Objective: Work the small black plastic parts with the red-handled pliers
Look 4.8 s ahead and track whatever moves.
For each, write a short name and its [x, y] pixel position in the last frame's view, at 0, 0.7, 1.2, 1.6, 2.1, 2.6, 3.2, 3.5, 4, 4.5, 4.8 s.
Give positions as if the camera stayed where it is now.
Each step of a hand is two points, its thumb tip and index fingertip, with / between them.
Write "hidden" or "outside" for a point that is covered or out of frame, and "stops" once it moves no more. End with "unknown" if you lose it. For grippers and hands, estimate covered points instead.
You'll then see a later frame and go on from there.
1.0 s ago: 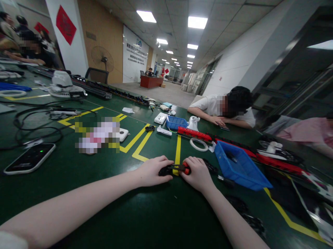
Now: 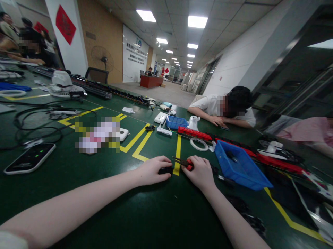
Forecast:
left hand: [171, 176]/[176, 167] [168, 173]/[172, 168] [169, 173]/[169, 168] [170, 170]/[172, 167] stops

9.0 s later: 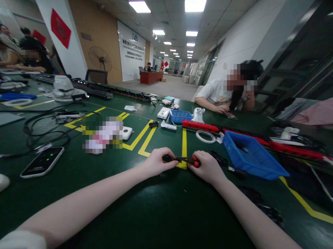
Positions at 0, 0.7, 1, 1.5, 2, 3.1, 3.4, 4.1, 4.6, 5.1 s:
small black cable bundle: [170, 158] [171, 159] [171, 159] [171, 159] [172, 160] [171, 159] [171, 158] [173, 160] [172, 165] [173, 164]
left hand: [177, 162]/[175, 160] [177, 164]/[176, 161] [178, 164]/[177, 160] [178, 164]/[179, 159] [178, 164]/[181, 159] [178, 162]/[176, 159] [177, 160]/[174, 159] [177, 166]/[179, 164] stops

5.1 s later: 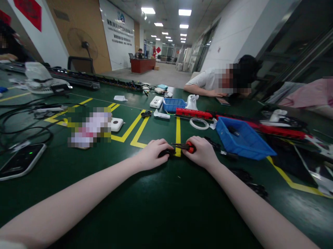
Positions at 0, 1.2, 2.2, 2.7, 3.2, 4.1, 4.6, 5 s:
red-handled pliers: [188, 147] [185, 149] [182, 156] stops
small black cable bundle: [166, 152] [171, 155] [168, 161] stops
left hand: [169, 156]/[174, 151] [173, 159]/[174, 152] [176, 166]/[167, 165] stops
right hand: [184, 150]/[188, 148] [184, 145]/[185, 147] [184, 149]/[184, 153] [179, 154]/[184, 154] [182, 151]/[183, 153] [180, 153]/[184, 154] [178, 162]/[184, 155] [180, 159]/[184, 154]

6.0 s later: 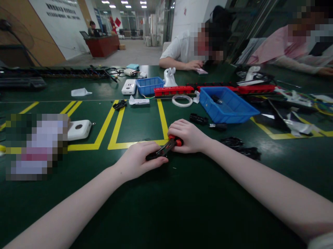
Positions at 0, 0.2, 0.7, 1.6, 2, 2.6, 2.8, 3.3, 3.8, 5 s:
small black cable bundle: [156, 154] [156, 154] [156, 153] [157, 152] [156, 149] [154, 146] stops
left hand: [166, 158]/[161, 159] [167, 159]/[161, 157] [165, 159]/[163, 149] [166, 158]/[160, 151] [165, 155]/[163, 143] [159, 149]/[162, 139] [159, 149]/[162, 139] [160, 150]/[162, 138] [161, 150]/[161, 139] [162, 149]/[161, 141]
right hand: [169, 147]/[171, 140] [169, 145]/[171, 138] [170, 143]/[170, 137] [169, 145]/[173, 140] [170, 143]/[174, 139] [169, 140]/[175, 136] stops

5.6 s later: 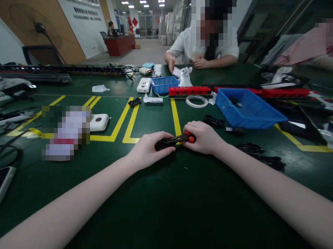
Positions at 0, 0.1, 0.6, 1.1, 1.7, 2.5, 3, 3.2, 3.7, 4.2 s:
red-handled pliers: [186, 138] [186, 137] [186, 136] [185, 129] [187, 131] stops
small black cable bundle: [165, 144] [165, 144] [166, 146] [170, 149] [172, 150] [173, 149] [174, 147] [174, 146] [177, 148] [176, 152]
left hand: [174, 149]/[176, 139] [174, 149]/[175, 139] [175, 151]/[174, 142] [175, 153]/[179, 145] [176, 154]/[180, 147] [177, 153]/[181, 146] [176, 151]/[182, 144] [176, 152]/[183, 144] [177, 153]/[185, 145] [176, 156]/[183, 150]
right hand: [182, 141]/[188, 138] [182, 141]/[187, 137] [184, 139]/[185, 133] [183, 133]/[186, 128] [186, 134]/[187, 130] [184, 135]/[185, 130] [185, 135]/[185, 132] [185, 134]/[186, 131] [185, 133]/[185, 131] [185, 134]/[188, 128]

